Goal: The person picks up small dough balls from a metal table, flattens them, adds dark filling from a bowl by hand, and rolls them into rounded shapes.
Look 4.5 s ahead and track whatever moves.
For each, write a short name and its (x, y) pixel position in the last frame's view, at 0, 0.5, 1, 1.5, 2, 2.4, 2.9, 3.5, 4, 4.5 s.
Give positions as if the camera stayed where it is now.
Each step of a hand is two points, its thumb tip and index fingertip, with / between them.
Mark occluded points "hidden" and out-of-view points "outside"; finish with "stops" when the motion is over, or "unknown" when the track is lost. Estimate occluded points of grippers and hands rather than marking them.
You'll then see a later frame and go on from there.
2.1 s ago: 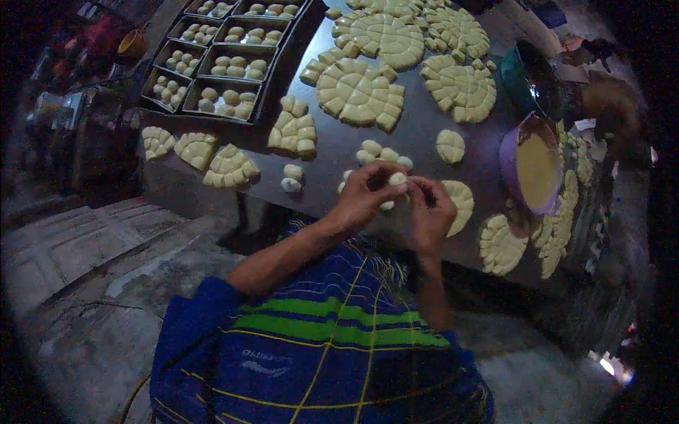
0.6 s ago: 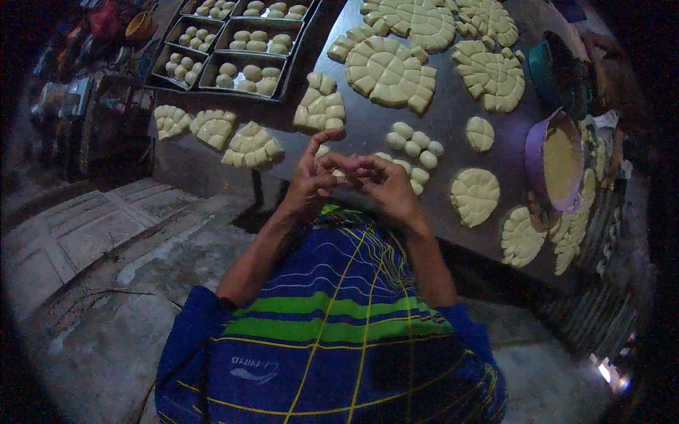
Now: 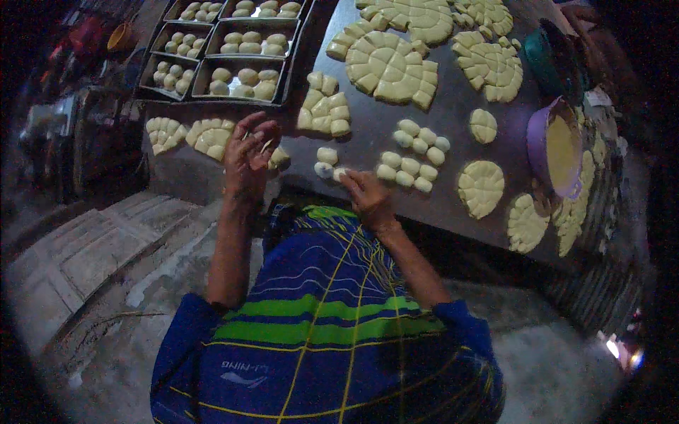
pale dough piece: (489, 120) (489, 120) (489, 119) (528, 130) (539, 175) (564, 162) (553, 64) (545, 75) (561, 79) (513, 154)
left hand: (258, 133)/(259, 116) (295, 131)/(298, 115) (467, 149)/(483, 130) (516, 104)/(514, 97) (550, 165)/(557, 153) (570, 164)/(566, 148) (412, 133)/(409, 133) (404, 128)/(400, 124) (490, 128)/(489, 128) (483, 141)/(492, 139)
right hand: (348, 187)/(343, 176) (476, 146)/(477, 133) (486, 114)/(487, 107) (524, 133)/(526, 121) (534, 164)/(524, 149) (545, 165)/(534, 137) (554, 74)/(548, 59) (548, 78)/(537, 70) (567, 100)/(558, 64) (517, 166)/(523, 132)

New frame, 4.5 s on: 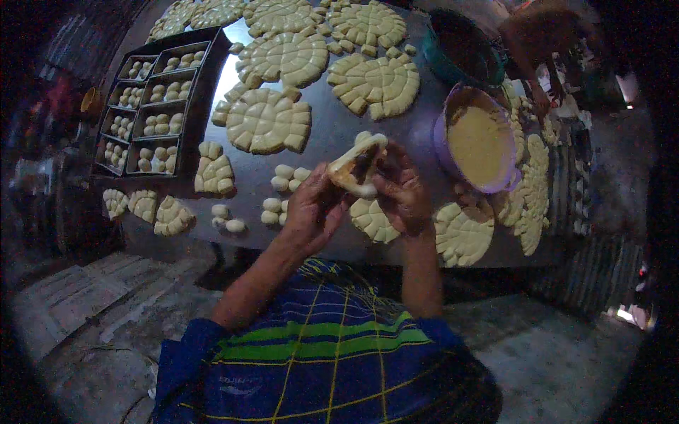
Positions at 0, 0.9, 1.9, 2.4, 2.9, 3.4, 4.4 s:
pale dough piece: (356, 167) (291, 208) (278, 190) (272, 207) (212, 206) (238, 209) (239, 214)
left hand: (323, 166)/(343, 160) (286, 203)/(295, 190) (274, 188)/(283, 174) (261, 209)/(272, 199) (215, 209)/(209, 183) (178, 197)/(176, 167) (180, 201)/(181, 187)
right hand: (377, 179)/(383, 139) (321, 204)/(315, 193) (292, 206)/(290, 190) (274, 209)/(278, 192) (226, 203)/(231, 195) (246, 215)/(245, 204) (393, 156)/(396, 142)

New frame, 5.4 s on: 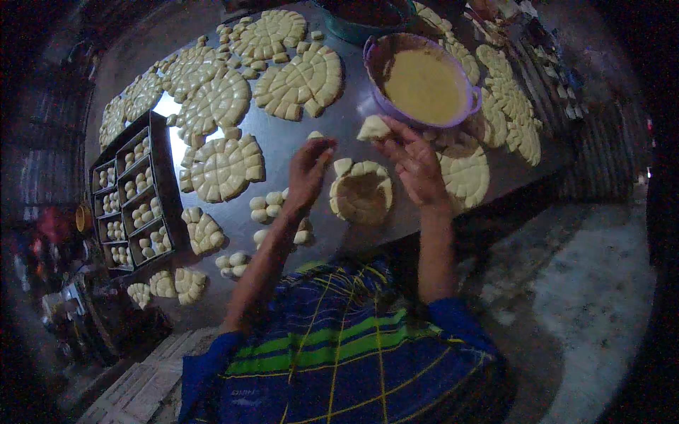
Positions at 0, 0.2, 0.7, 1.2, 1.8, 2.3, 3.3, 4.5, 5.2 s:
pale dough piece: (372, 129) (356, 171) (358, 205) (416, 165) (429, 127) (403, 133) (275, 206) (265, 215) (263, 230)
left hand: (331, 151)/(333, 143) (323, 139)/(341, 133) (372, 183)/(367, 161) (394, 175)/(399, 162) (308, 205)/(309, 205) (341, 176)/(359, 173) (271, 216)/(265, 205) (260, 223)/(260, 204) (252, 240)/(258, 227)
right hand: (387, 142)/(382, 118) (355, 176)/(351, 155) (373, 190)/(364, 173) (432, 165)/(418, 160) (432, 124)/(422, 118) (416, 133)/(394, 115) (306, 222)/(281, 216) (272, 221)/(271, 207) (261, 235)/(259, 220)

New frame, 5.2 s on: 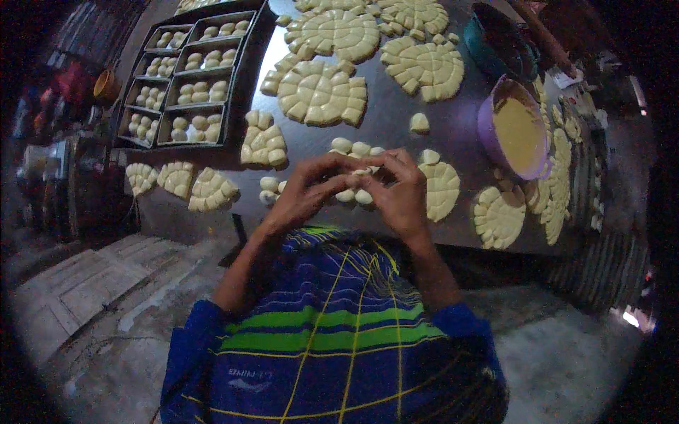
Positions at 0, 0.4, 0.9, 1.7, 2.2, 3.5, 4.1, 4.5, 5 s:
pale dough piece: (363, 173) (297, 168) (258, 185) (249, 193) stops
pale dough piece: (419, 123) (419, 123) (419, 123) (419, 123) (412, 116) (470, 50) (491, 55) (453, 95) (393, 143)
left hand: (355, 177)/(361, 168) (299, 172)/(297, 153) (199, 171)/(196, 127) (172, 185)/(175, 159) (317, 157)/(323, 143) (331, 166)/(331, 167) (340, 152)/(339, 152) (408, 133)/(419, 132) (360, 139)/(380, 137)
right hand: (359, 177)/(363, 162) (318, 171)/(317, 167) (259, 187)/(259, 174) (302, 165)/(302, 155) (409, 119)/(414, 114) (476, 53)/(468, 48) (490, 52)/(481, 45) (466, 101)/(455, 71) (418, 150)/(415, 124)

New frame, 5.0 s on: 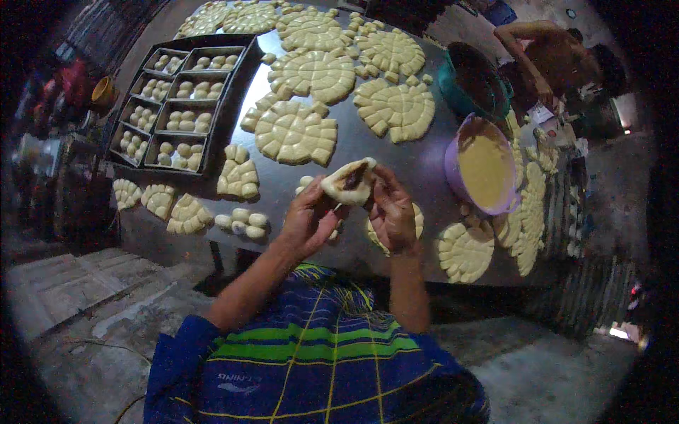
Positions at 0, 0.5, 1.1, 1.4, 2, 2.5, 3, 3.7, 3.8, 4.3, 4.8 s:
pale dough piece: (350, 182) (289, 182) (257, 201) (254, 198) (258, 198) (252, 211) (220, 192) (224, 208) stops
left hand: (319, 178)/(338, 176) (298, 191)/(293, 178) (264, 188)/(277, 192) (257, 191)/(271, 184) (257, 188)/(269, 184) (256, 210)/(266, 203) (228, 190)/(230, 166) (173, 198)/(173, 177) (171, 199)/(172, 180) (185, 195)/(187, 177) (238, 187)/(242, 171)
right hand: (372, 188)/(371, 165) (326, 209)/(306, 191) (288, 207)/(264, 180) (265, 213)/(268, 194) (272, 218)/(268, 195) (267, 210)/(271, 197) (244, 190)/(249, 183) (233, 215)/(233, 211) (234, 218)/(233, 213) (334, 194)/(336, 189) (387, 186)/(394, 183)

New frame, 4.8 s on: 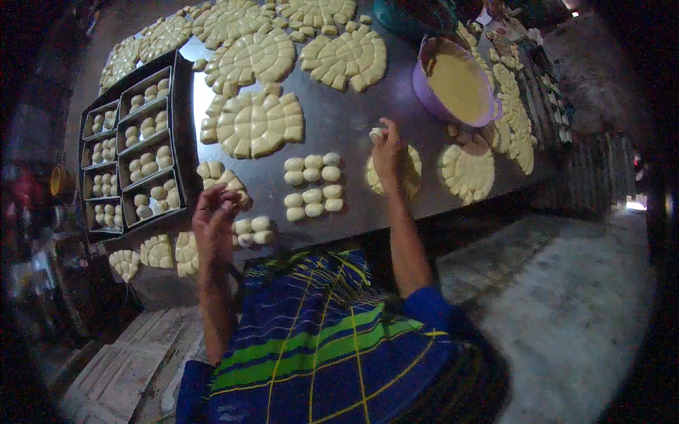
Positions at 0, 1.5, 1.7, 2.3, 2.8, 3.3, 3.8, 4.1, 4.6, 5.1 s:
pale dough piece: (378, 135) (457, 118) (460, 118) (462, 111) (384, 149) (341, 158) (343, 184) (338, 173) (338, 167) (350, 176)
left hand: (228, 203)/(224, 184) (331, 184)/(328, 182) (340, 180)/(337, 179) (377, 165)/(380, 165) (359, 159)/(372, 156) (341, 167)/(334, 159) (328, 171)/(337, 172) (321, 175)/(330, 166) (338, 168)/(334, 154) (342, 171)/(342, 167)
right hand: (370, 135)/(376, 130) (457, 117)/(450, 112) (462, 119)/(454, 115) (467, 121)/(451, 103) (396, 158)/(390, 119) (362, 182)/(351, 169) (359, 182)/(352, 164) (340, 191)/(340, 168) (350, 180)/(352, 165) (360, 181)/(355, 169)

